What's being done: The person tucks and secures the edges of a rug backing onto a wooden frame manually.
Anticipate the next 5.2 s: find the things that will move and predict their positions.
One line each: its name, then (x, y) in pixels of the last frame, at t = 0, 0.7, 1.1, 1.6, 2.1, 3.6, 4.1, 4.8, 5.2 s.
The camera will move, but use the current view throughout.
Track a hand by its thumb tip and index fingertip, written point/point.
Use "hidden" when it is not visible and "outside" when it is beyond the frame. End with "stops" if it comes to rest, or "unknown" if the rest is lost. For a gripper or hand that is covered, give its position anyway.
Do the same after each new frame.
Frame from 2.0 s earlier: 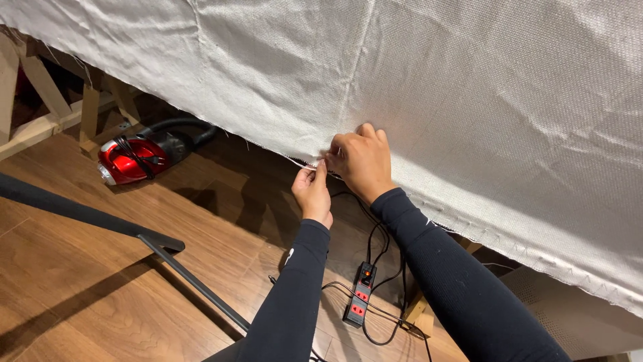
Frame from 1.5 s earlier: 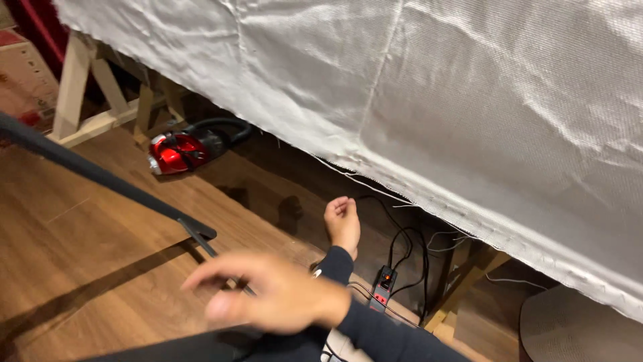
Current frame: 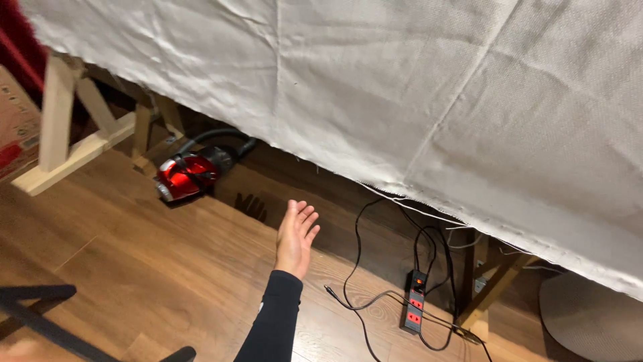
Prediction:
left hand: (289, 206)/(306, 203) (377, 192)/(381, 190) (383, 193)/(382, 202) (383, 191)/(385, 199) (383, 190)/(388, 195) (374, 190)/(378, 193) (375, 187)/(377, 188) (378, 184)/(381, 184) (369, 184)/(371, 184)

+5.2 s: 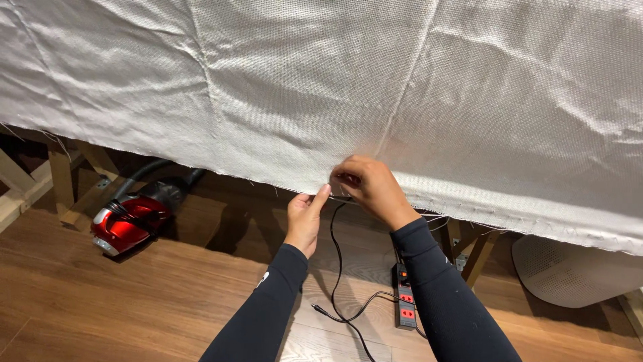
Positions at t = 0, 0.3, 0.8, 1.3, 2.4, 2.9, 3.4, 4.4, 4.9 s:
left hand: (327, 189)/(330, 188) (326, 189)/(330, 192) (327, 183)/(331, 182) (326, 181)/(327, 179) (316, 182)/(319, 185) (317, 181)/(323, 182) (319, 179)/(323, 178) (310, 178)/(315, 178) (301, 178)/(302, 178)
right hand: (338, 182)/(336, 173) (333, 182)/(333, 174) (343, 179)/(339, 170) (351, 182)/(347, 171) (324, 177)/(325, 170) (325, 176)/(326, 169) (323, 175)/(324, 166) (316, 173)/(318, 166) (316, 170)/(316, 162)

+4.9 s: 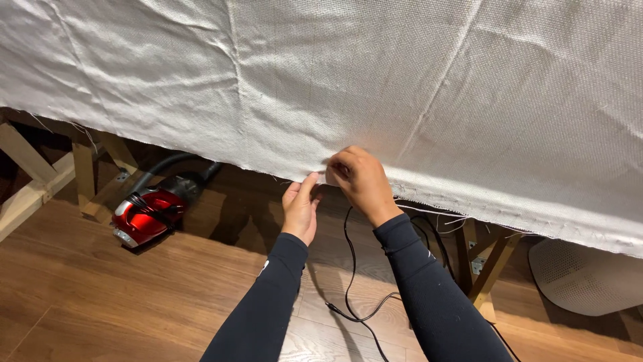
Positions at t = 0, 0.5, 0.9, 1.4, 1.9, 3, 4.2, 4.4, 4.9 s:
white rug backing cloth: (380, 96) (377, 95) (376, 93) (372, 94) (372, 95) (363, 84) (352, 85) stops
left hand: (315, 177)/(316, 177) (311, 175)/(316, 180) (311, 173)/(312, 176) (304, 175)/(308, 180) (303, 173)/(305, 181) (298, 165)/(301, 169) (286, 163)/(290, 163) (286, 161)/(287, 162) (274, 166)/(276, 169)
right hand: (331, 170)/(332, 162) (331, 169)/(329, 161) (325, 170)/(325, 163) (323, 168)/(325, 161) (322, 167)/(325, 161) (307, 162)/(313, 156) (291, 160)/(297, 155) (292, 160)/(297, 155) (286, 157)/(292, 151)

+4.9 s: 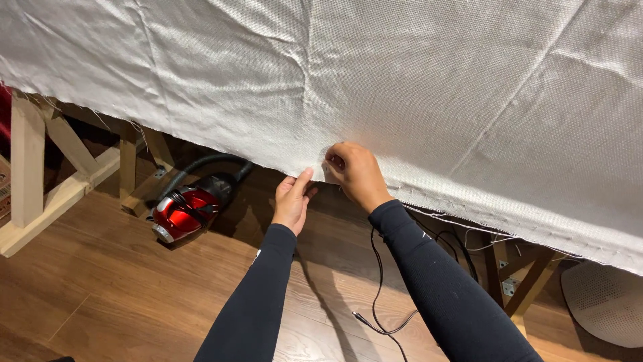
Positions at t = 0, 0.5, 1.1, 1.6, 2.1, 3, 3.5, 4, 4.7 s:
white rug backing cloth: (392, 96) (389, 95) (390, 96) (388, 96) (387, 95) (380, 95) (377, 95) (376, 96) (372, 94)
left hand: (309, 171)/(310, 174) (308, 169)/(309, 172) (308, 168)/(313, 169) (308, 167)/(313, 171) (310, 165)/(312, 167) (299, 161)/(303, 163) (292, 165)/(298, 165) (294, 164)/(299, 164) (289, 160)/(292, 160)
right hand: (325, 163)/(331, 157) (326, 163)/(330, 158) (324, 163)/(330, 157) (324, 162)/(330, 157) (324, 162)/(327, 157) (312, 161)/(315, 155) (307, 156)/(310, 152) (308, 158)/(312, 152) (301, 156)/(305, 150)

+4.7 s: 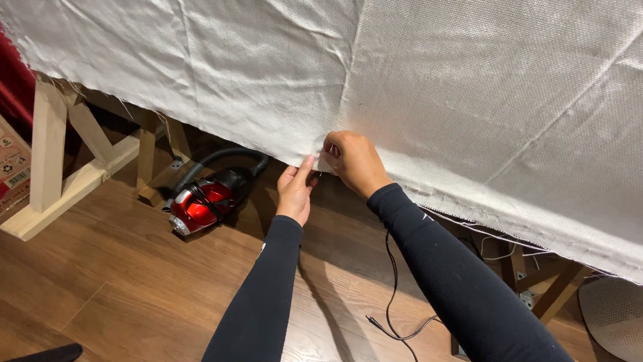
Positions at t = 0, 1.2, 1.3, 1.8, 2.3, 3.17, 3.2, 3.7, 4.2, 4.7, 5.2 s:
white rug backing cloth: (400, 96) (391, 95) (390, 95) (388, 95) (385, 94) (375, 92) (376, 92) (374, 89) (368, 82) stops
left hand: (309, 159)/(312, 158) (306, 156)/(309, 157) (306, 154)/(310, 155) (293, 154)/(295, 157) (293, 152)/(298, 150) (285, 151)/(293, 150) (285, 150)/(293, 149) (282, 151)/(285, 151) (279, 148)/(286, 150) (279, 147)/(288, 145) (281, 148)/(290, 142)
right hand: (323, 155)/(328, 150) (321, 153)/(322, 146) (318, 152)/(320, 146) (312, 149)/(317, 144) (304, 150)/(308, 143) (293, 144)/(295, 139) (293, 144)/(296, 139) (294, 144)/(295, 138) (285, 142)/(288, 136) stops

